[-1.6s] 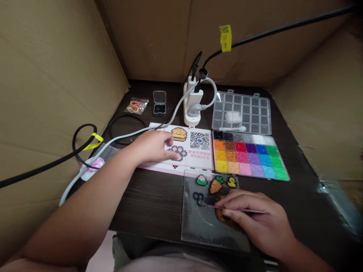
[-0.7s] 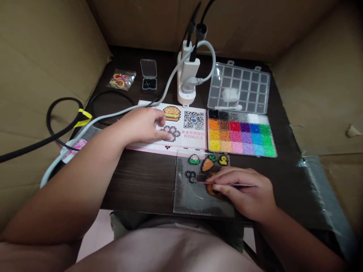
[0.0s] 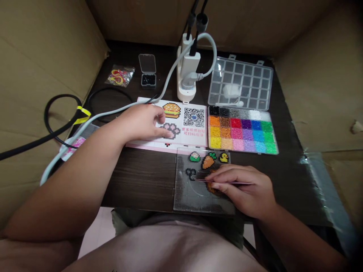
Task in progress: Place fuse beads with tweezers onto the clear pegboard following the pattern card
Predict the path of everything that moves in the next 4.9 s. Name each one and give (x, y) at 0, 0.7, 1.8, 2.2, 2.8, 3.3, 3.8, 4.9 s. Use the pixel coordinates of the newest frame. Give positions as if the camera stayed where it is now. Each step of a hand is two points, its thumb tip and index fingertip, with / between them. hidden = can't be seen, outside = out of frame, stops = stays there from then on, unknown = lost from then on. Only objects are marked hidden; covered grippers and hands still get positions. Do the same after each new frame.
pink tweezers: (225, 181) (254, 102) (248, 107) (266, 155) (226, 184) (225, 183) (229, 181) (246, 107)
right hand: (212, 182)/(211, 185) (241, 98)/(242, 100) (234, 103)/(235, 105) (246, 153)/(250, 151) (216, 185)/(215, 185) (214, 184)/(213, 185) (218, 180)/(219, 183) (230, 103)/(233, 106)

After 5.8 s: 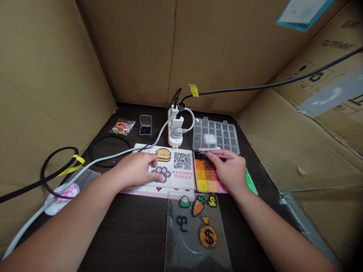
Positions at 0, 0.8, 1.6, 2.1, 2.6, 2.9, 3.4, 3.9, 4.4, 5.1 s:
pink tweezers: (217, 155) (224, 230) (216, 235) (220, 231) (274, 173) (252, 167) (240, 166) (237, 166) (236, 166) (227, 157)
right hand: (205, 152)/(208, 153) (213, 229)/(216, 235) (205, 236)/(205, 239) (211, 231)/(210, 234) (261, 163)/(262, 159) (238, 160)/(243, 161) (225, 161)/(229, 160) (223, 162)/(226, 160) (222, 162)/(225, 160) (215, 154)/(216, 155)

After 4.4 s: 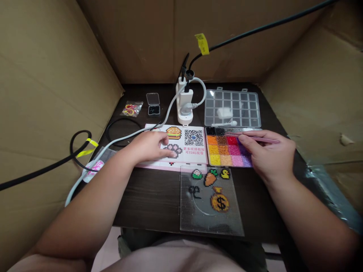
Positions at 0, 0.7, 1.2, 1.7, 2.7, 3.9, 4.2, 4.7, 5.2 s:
pink tweezers: (254, 138) (244, 129) (239, 131) (238, 132) (248, 133) (231, 203) (231, 203) (232, 202) (235, 200)
right hand: (238, 135)/(242, 132) (229, 127)/(231, 128) (227, 129)/(227, 130) (226, 130)/(226, 131) (235, 129)/(236, 131) (219, 203)/(219, 204) (219, 203)/(218, 204) (219, 202)/(220, 203) (222, 198)/(225, 202)

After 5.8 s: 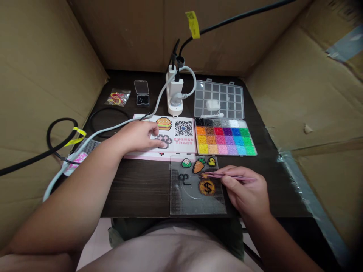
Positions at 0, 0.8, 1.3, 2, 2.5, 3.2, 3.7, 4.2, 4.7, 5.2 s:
pink tweezers: (229, 176) (269, 169) (286, 180) (278, 187) (277, 186) (272, 182) stops
left hand: (166, 146)/(155, 137) (166, 146)/(155, 137) (166, 146)/(155, 137) (166, 147)/(155, 138) (159, 136)/(155, 136) (157, 136)/(154, 136) (165, 138)/(154, 135) (160, 132)/(153, 136) (156, 133)/(146, 135) (159, 128)/(145, 135)
right hand: (221, 176)/(225, 176) (273, 165)/(264, 168) (286, 177)/(279, 174) (278, 177)/(277, 170) (279, 177)/(284, 172) (275, 174)/(277, 169) (274, 173)/(280, 170) (275, 173)/(282, 170) (274, 173)/(281, 169) (273, 172)/(277, 170)

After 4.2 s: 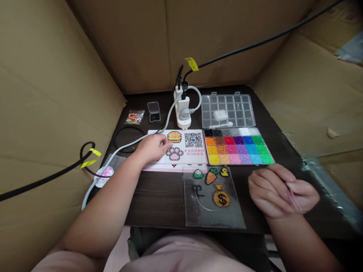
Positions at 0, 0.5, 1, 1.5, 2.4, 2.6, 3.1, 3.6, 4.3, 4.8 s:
pink tweezers: (290, 196) (292, 194) (291, 194) (290, 192) (290, 188) (290, 188) (285, 186) (281, 188) (250, 133) (242, 135)
left hand: (172, 145)/(165, 149) (168, 145)/(159, 149) (170, 141)/(159, 148) (170, 138)/(158, 147) (172, 143)/(160, 149) (173, 144)/(160, 150) (173, 144)/(160, 150) (172, 145)/(164, 150) (170, 146)/(166, 147) (171, 148)/(167, 146)
right hand: (292, 185)/(299, 182) (291, 185)/(298, 180) (290, 183)/(294, 181) (290, 183)/(294, 181) (289, 183)/(292, 181) (288, 183)/(291, 180) (287, 183)/(289, 180) (282, 176)/(286, 177) (234, 129)/(235, 128) (228, 132)/(230, 132)

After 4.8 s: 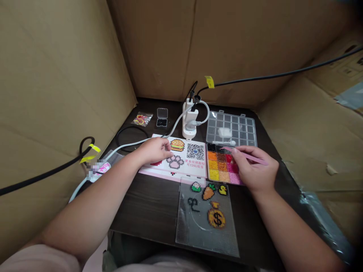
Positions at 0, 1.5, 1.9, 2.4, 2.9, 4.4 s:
pink tweezers: (246, 155) (245, 160) (247, 161) (245, 161) (244, 158) (231, 149)
left hand: (173, 155)/(168, 153) (177, 158)/(166, 156) (178, 158)/(167, 156) (178, 165)/(167, 156) stops
right hand: (232, 149)/(234, 150) (231, 155)/(231, 155) (230, 155)/(231, 156) (230, 156)/(230, 156) (230, 154)/(231, 154) (223, 147)/(222, 148)

